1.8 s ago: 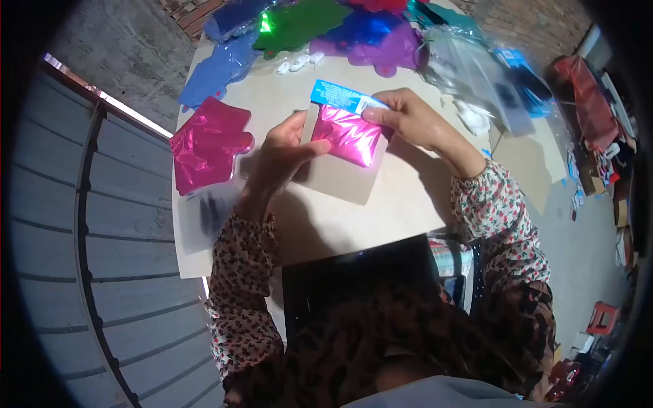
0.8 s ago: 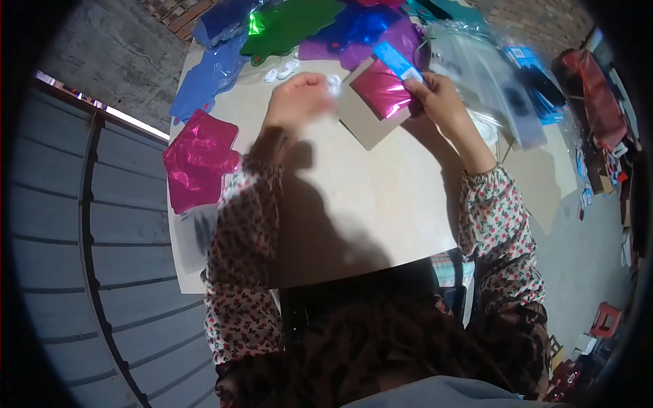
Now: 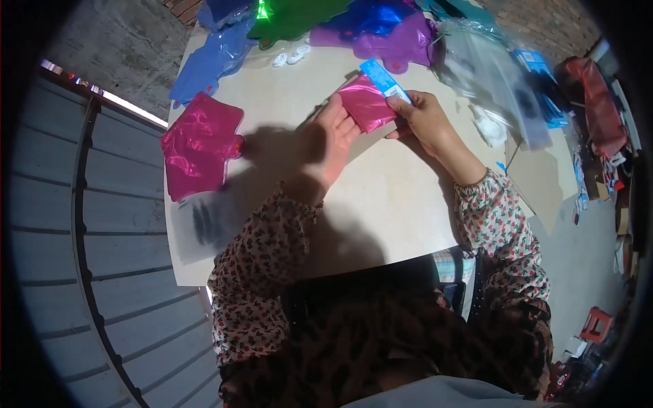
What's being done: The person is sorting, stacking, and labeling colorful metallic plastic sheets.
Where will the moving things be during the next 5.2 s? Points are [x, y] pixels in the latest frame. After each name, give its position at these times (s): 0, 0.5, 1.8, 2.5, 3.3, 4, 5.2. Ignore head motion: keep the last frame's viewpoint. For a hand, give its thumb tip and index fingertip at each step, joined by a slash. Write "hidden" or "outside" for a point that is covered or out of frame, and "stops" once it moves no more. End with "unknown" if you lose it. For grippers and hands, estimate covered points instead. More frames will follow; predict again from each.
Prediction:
folded pink foil balloon with cardboard backing and blue label: [363, 109] [348, 145] [343, 122] [370, 58] [378, 64] [379, 83] [376, 108]
clear plastic bag with printed text: [207, 223] [207, 223] [204, 228] [314, 120] [345, 187] [321, 170] [327, 186]
left hand: [337, 95]/[350, 90] [347, 107]/[344, 108] [181, 230]/[178, 222] [270, 120]/[290, 84] [338, 157]/[342, 157] [311, 132]/[317, 134] [312, 134]/[318, 134]
right hand: [387, 97]/[383, 105] [374, 117]/[370, 124] [372, 115]/[368, 111] [401, 85]/[390, 76] [409, 72]/[402, 68] [416, 82]/[410, 75] [406, 100]/[409, 99]

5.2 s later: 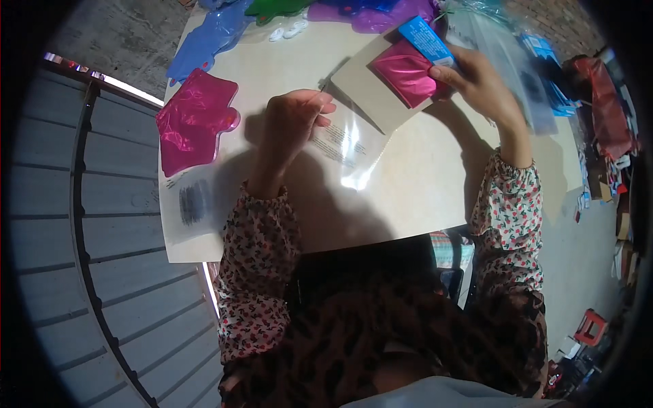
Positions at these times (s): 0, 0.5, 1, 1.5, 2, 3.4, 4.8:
left hand: [322, 98]/[328, 101] [328, 99]/[332, 97] [332, 102]/[333, 91] [332, 98]/[332, 88] [331, 97]/[332, 84] [332, 103]/[333, 83] [342, 116]/[328, 76]

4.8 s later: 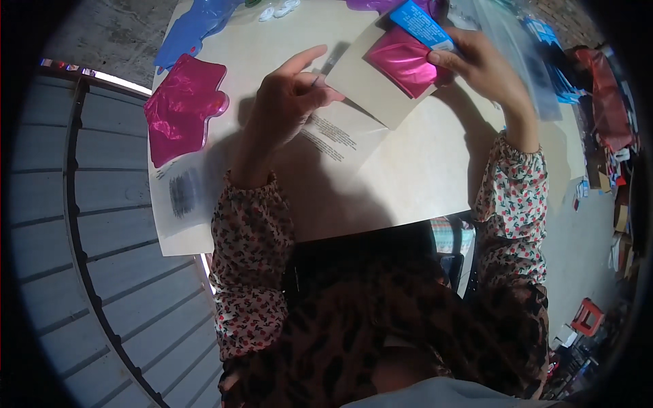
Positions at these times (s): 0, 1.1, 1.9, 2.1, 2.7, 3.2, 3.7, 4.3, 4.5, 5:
folded pink foil balloon with cardboard backing and blue label: [394, 64] [391, 60] [388, 60] [389, 68] [395, 71] [383, 77] [377, 83] [375, 87] [377, 89] [379, 94]
clear plastic bag with printed text: [329, 143] [332, 147] [333, 141] [342, 149] [341, 144] [340, 140] [337, 142] [339, 143] [348, 143] [353, 150]
left hand: [335, 94]/[320, 52] [341, 109]/[347, 82] [344, 100]/[342, 80] [347, 102]/[343, 71] [345, 93]/[332, 45] [344, 99]/[330, 51] [350, 98]/[341, 52] [339, 93]/[340, 60] [341, 96]/[339, 72] [343, 96]/[340, 91]
right hand: [432, 55]/[428, 51] [434, 54]/[426, 45] [431, 50]/[424, 46] [427, 56]/[421, 50] [431, 61]/[426, 56] [417, 63]/[411, 59] [407, 69]/[400, 64] [403, 70]/[394, 64] [403, 72]/[396, 66] [403, 77]/[397, 71]

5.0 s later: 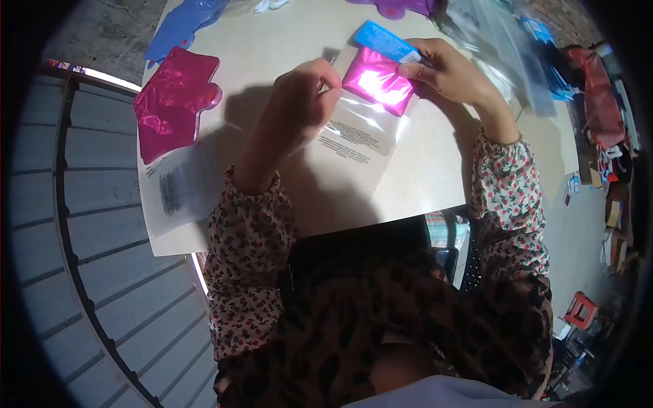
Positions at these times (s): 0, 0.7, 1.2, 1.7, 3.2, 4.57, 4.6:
folded pink foil balloon with cardboard backing and blue label: [372, 88] [375, 86] [374, 94] [376, 102] [380, 115] [363, 87] [364, 81]
clear plastic bag with printed text: [347, 143] [350, 141] [359, 151] [367, 156] [368, 162] [346, 122] [348, 116]
left hand: [337, 89]/[335, 84] [331, 93]/[343, 85] [363, 113]/[360, 98] [376, 122]/[372, 106] [394, 127]/[394, 115] [352, 52]/[326, 8] [351, 47]/[327, 5]
right hand: [397, 71]/[391, 66] [396, 64]/[396, 66] [394, 76]/[390, 69] [394, 73]/[398, 71] [395, 91]/[392, 85] [392, 66]/[383, 51] [393, 58]/[383, 42]

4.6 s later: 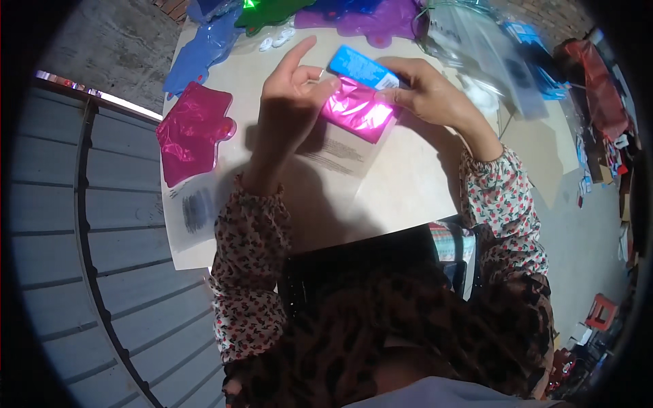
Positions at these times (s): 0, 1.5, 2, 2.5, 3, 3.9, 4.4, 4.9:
folded pink foil balloon with cardboard backing and blue label: [352, 115] [307, 39] [303, 41] [311, 33] [318, 23] [328, 20] [326, 21] [334, 17]
clear plastic bag with printed text: [340, 148] [291, 35] [291, 35] [304, 27] [314, 16] [325, 14] [323, 16] [332, 13]
left hand: [337, 87]/[316, 47] [341, 76]/[336, 63] [327, 82]/[335, 79] [320, 71]/[322, 74] [309, 72]/[318, 65] [309, 71]/[311, 68] [308, 68]/[318, 65] [307, 67]/[308, 60]
right hand: [375, 92]/[367, 77] [344, 54]/[331, 42] [372, 49]/[361, 36] [375, 45]/[370, 45] [385, 42]/[376, 42] [388, 43]/[385, 44] [390, 41]/[386, 43] [394, 39]/[389, 41]

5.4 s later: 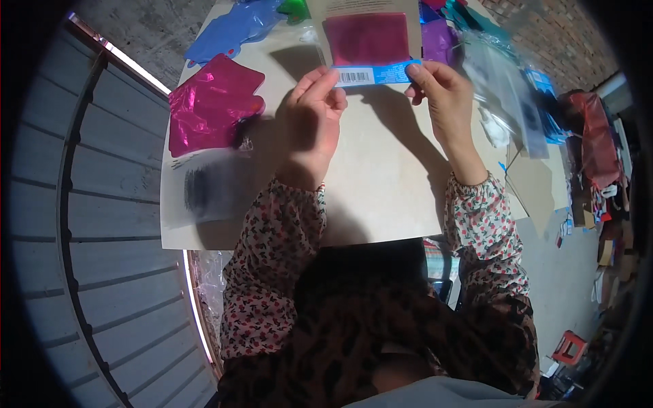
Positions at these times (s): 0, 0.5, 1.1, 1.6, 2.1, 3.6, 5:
folded pink foil balloon with cardboard backing and blue label: [365, 33] [367, 32] [372, 30] [357, 29] [353, 31] [321, 33] [297, 28]
clear plastic bag with printed text: [365, 30] [366, 29] [371, 28] [356, 27] [352, 29] [319, 32] [296, 27]
left hand: [333, 71]/[332, 68] [336, 70]/[339, 67] [343, 70]/[351, 72] [352, 72]/[362, 69] [351, 77]/[357, 74] [319, 69]/[324, 67] [303, 63]/[316, 60]
right hand: [412, 67]/[407, 68] [414, 67]/[409, 68] [425, 63]/[436, 50] [413, 66]/[420, 47] [403, 69]/[402, 64] [482, 102]/[479, 101] [422, 77]/[420, 68]

